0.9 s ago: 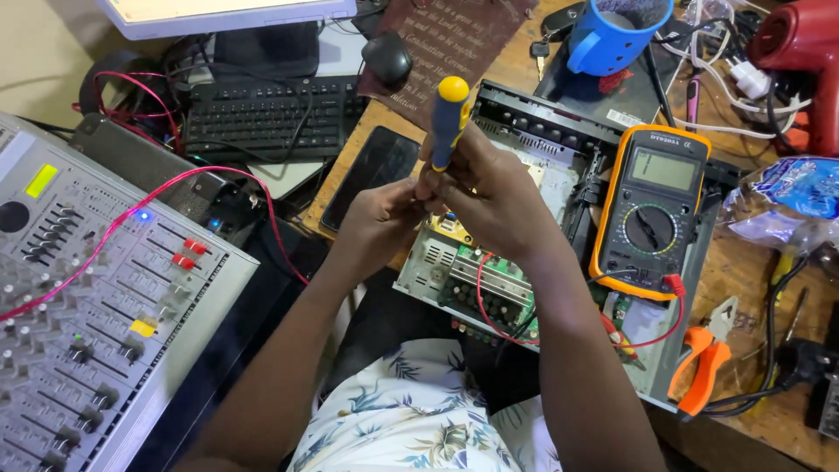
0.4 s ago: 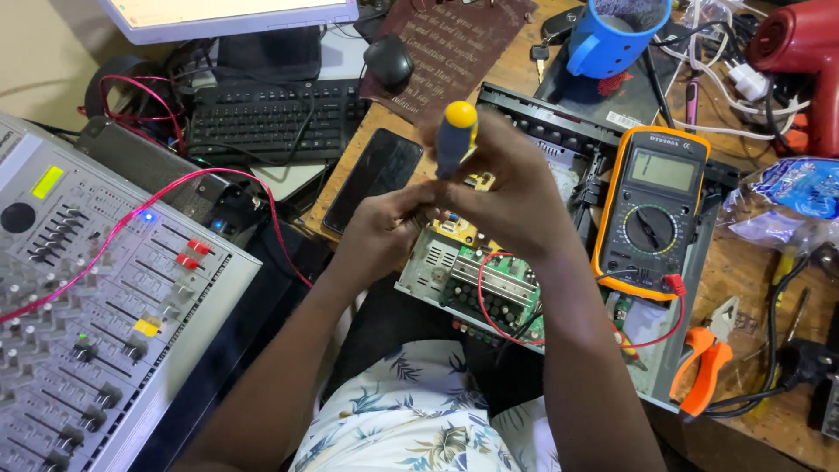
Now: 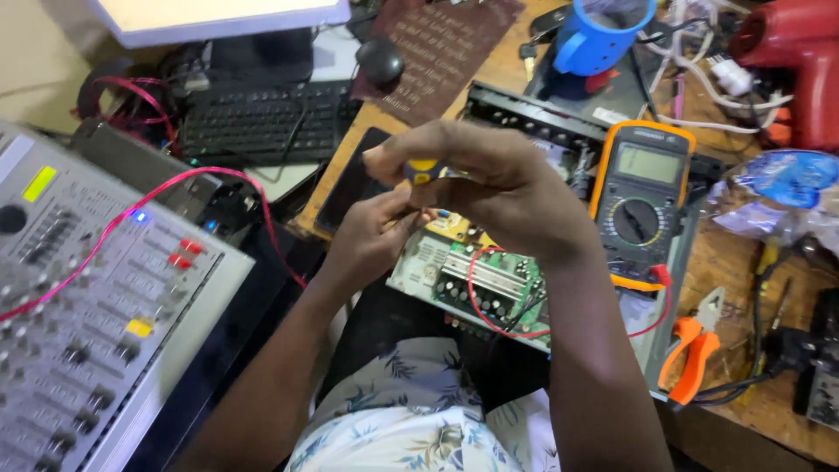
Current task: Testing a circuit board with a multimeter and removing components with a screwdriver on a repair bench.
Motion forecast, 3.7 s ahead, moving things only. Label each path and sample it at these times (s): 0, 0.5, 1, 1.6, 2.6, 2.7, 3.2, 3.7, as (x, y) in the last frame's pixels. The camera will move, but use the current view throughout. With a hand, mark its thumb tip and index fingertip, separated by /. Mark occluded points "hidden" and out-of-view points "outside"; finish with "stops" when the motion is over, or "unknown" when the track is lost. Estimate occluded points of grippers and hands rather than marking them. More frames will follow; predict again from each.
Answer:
blue and yellow screwdriver: (421, 177) (431, 170) (436, 160) (423, 166) (418, 171) (419, 166) (542, 136) (653, 187)
left hand: (425, 215)/(434, 217) (432, 212)/(439, 207) (421, 232)/(421, 216) (424, 228)/(416, 229) (423, 231)/(409, 232) (423, 230)/(411, 232) (424, 225)/(423, 225) (543, 145)/(536, 145)
right hand: (410, 184)/(383, 148) (450, 143)/(426, 87) (418, 193)/(418, 169) (411, 192)/(408, 183) (409, 201)/(410, 180) (416, 195)/(409, 183) (510, 171)/(502, 158) (636, 210)/(630, 214)

